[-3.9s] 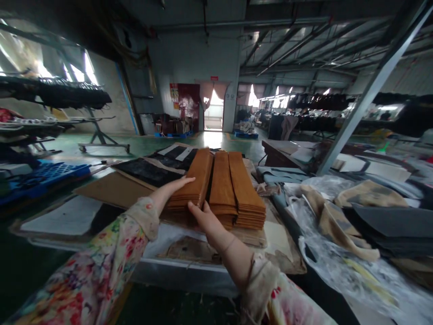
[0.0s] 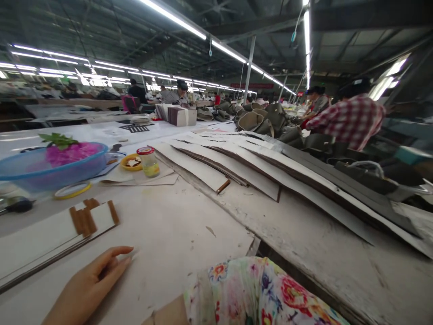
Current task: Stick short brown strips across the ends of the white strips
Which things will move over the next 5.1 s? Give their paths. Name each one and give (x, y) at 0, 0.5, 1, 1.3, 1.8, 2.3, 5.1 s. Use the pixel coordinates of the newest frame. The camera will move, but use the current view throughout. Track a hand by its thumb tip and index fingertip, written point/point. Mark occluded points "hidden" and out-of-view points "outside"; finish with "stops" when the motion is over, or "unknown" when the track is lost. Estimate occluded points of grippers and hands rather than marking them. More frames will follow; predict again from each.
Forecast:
fanned stack of white strips: (191, 164) (191, 164) (191, 164) (191, 164) (191, 164) (191, 164) (184, 286)
left hand: (131, 259)/(130, 252) (137, 255)/(139, 247) (135, 253)/(140, 247) (133, 250)/(139, 243) (133, 254)/(138, 246) (132, 255)/(138, 249) (142, 309)/(161, 272)

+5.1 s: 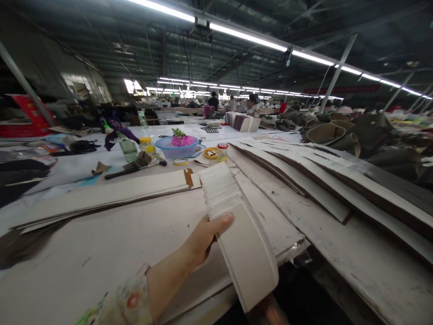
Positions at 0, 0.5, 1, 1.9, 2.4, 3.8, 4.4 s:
fanned stack of white strips: (238, 237) (227, 267) (228, 266) (227, 274) (228, 284) (229, 288) (230, 287)
left hand: (232, 216)/(235, 212) (224, 250)/(229, 241) (231, 256)/(233, 240) (215, 250)/(216, 232) (230, 248)/(245, 226) (233, 258)/(238, 255) (232, 249)/(230, 247)

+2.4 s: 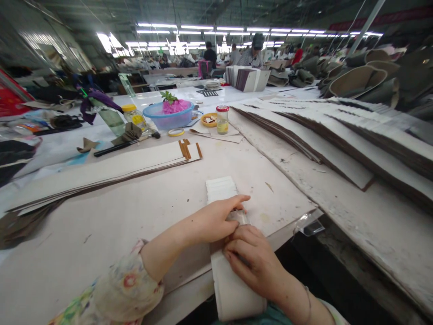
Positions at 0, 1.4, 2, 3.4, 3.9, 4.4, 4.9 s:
left hand: (232, 223)/(250, 199) (236, 232)/(241, 228) (235, 223)/(232, 220) (216, 238)/(213, 225) (203, 247)/(214, 229) (195, 218)/(199, 222) (213, 215)/(210, 220)
right hand: (229, 253)/(226, 256) (245, 242)/(238, 235) (242, 223)/(231, 207) (227, 235)/(219, 231) (219, 242)/(212, 231) (224, 245)/(221, 226) (227, 242)/(222, 226)

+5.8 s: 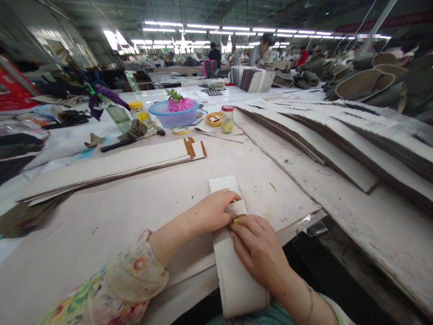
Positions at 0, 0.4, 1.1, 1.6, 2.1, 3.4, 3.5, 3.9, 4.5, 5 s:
left hand: (233, 215)/(242, 202) (232, 216)/(245, 209) (237, 221)/(245, 211) (234, 218)/(234, 212) (230, 224)/(229, 212) (208, 237)/(216, 221) (206, 230)/(215, 220) (213, 204)/(209, 207) (231, 204)/(242, 187) (233, 204)/(240, 201)
right hand: (235, 235)/(230, 232) (236, 235)/(229, 230) (247, 226)/(243, 212) (242, 221)/(236, 202) (232, 219)/(227, 209) (222, 227)/(216, 217) (222, 228)/(215, 218) (228, 225)/(220, 214) (231, 224)/(222, 218) (233, 221)/(228, 220)

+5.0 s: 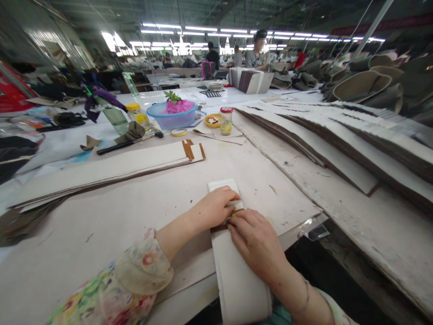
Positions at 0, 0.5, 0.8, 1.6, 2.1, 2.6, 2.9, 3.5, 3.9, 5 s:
fanned stack of white strips: (231, 257) (232, 257) (234, 257) (236, 258) (238, 260) (235, 257) (235, 259) (238, 258) (239, 263) (234, 254)
left hand: (233, 208)/(240, 205) (236, 212)/(243, 213) (234, 216)/(238, 216) (228, 215)/(225, 217) (218, 221)/(217, 211) (206, 228)/(215, 218) (207, 221)/(209, 217) (233, 247)/(234, 232) (232, 246)/(233, 230) (217, 284)/(228, 247)
right hand: (233, 226)/(228, 225) (235, 226)/(229, 226) (240, 221)/(232, 216) (230, 215)/(227, 217) (228, 216)/(219, 209) (223, 220)/(218, 215) (227, 216)/(220, 210) (253, 197)/(246, 185) (238, 211)/(233, 207) (237, 203)/(232, 216)

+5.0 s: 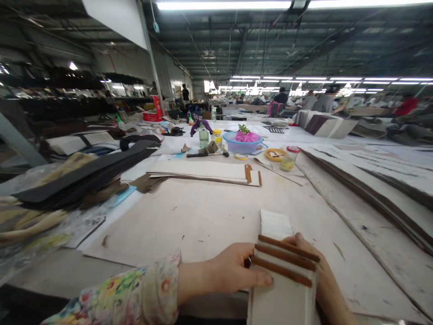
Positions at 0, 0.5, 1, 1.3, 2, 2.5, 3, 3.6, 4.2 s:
fanned stack of white strips: (279, 230) (279, 230) (279, 230) (279, 230) (279, 230) (284, 290) stops
bundle of white strips with brown ends: (283, 293) (135, 209) (162, 194) (170, 190) stops
left hand: (276, 287)/(283, 269) (58, 96)/(86, 105) (140, 137)/(135, 133) (242, 190)/(245, 186) (276, 240)/(273, 236) (289, 235)/(287, 236) (285, 245)/(289, 239) (286, 250)/(289, 243) (288, 247)/(292, 251)
right hand: (295, 237)/(283, 249) (286, 245)/(281, 249) (285, 245)/(281, 252) (281, 261)/(276, 262) (282, 268)/(275, 268) (282, 269)/(275, 270) (286, 270)/(279, 271) (292, 268)/(292, 276) (292, 268)/(292, 276)

